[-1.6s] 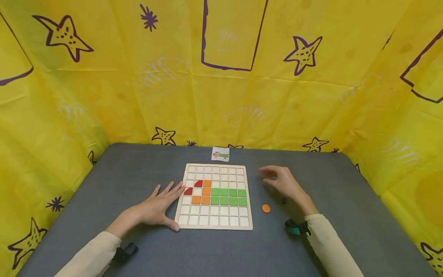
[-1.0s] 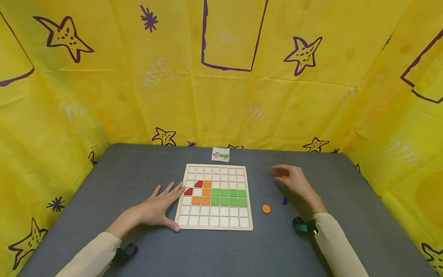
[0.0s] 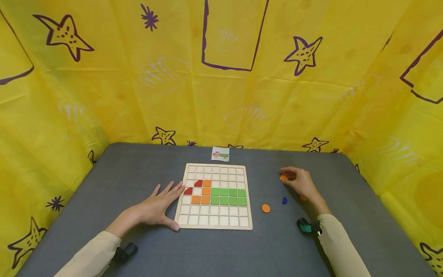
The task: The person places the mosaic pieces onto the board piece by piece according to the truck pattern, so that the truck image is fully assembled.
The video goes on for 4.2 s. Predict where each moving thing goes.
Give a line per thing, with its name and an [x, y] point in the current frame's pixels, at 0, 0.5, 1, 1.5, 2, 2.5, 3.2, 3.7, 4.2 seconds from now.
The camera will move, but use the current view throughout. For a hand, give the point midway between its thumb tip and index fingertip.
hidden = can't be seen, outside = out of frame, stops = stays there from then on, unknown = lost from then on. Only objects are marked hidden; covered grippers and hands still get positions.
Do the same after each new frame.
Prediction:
orange square tile: [284, 178] [278, 177] [270, 178] [260, 178] [249, 180] [238, 183] [219, 187] [204, 192] [192, 195]
right hand: [281, 177] [275, 177] [266, 177] [256, 178] [245, 179] [232, 183] [212, 188] [196, 192] [184, 196]

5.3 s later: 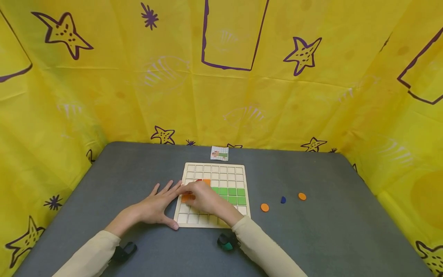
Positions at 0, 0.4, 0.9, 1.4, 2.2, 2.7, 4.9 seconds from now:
blue semicircle tile: [283, 200] [283, 200] [283, 200] [283, 200] hidden hidden [260, 184]
right hand: [178, 199] [190, 201] [209, 197] [226, 194] [262, 194] [276, 197] [256, 184]

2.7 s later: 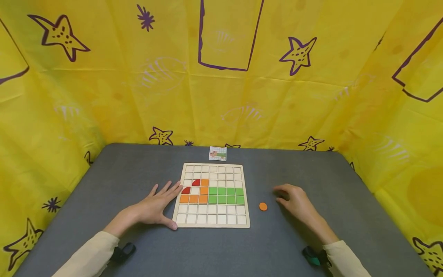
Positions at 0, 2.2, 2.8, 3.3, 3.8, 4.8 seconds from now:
blue semicircle tile: hidden [258, 183] [242, 181] [227, 183] [220, 185] [199, 188]
right hand: [274, 196] [254, 183] [237, 181] [221, 184] [212, 186] [192, 189]

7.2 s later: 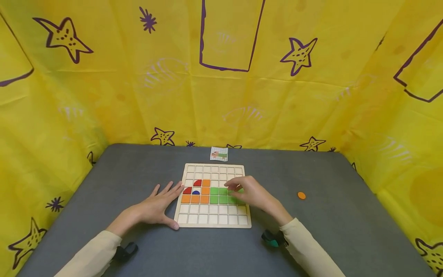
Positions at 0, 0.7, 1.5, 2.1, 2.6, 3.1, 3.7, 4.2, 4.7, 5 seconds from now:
orange round tile: [264, 207] [264, 207] [264, 207] [264, 206] [256, 202] [242, 202] [226, 203] [212, 205] [199, 206] [196, 207]
right hand: [225, 192] [242, 196] [258, 206] [258, 207] [250, 203] [236, 204] [220, 206] [204, 208] [191, 208] [187, 209]

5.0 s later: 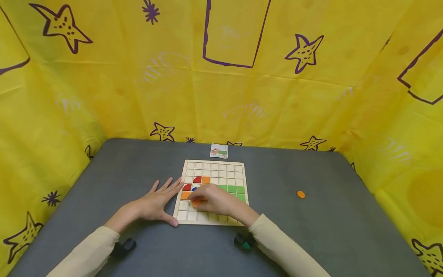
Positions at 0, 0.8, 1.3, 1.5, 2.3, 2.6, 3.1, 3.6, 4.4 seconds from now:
right hand: [187, 206] [185, 209] [194, 208] [197, 207] [225, 198] [237, 193] [258, 189] [270, 189] [295, 192]

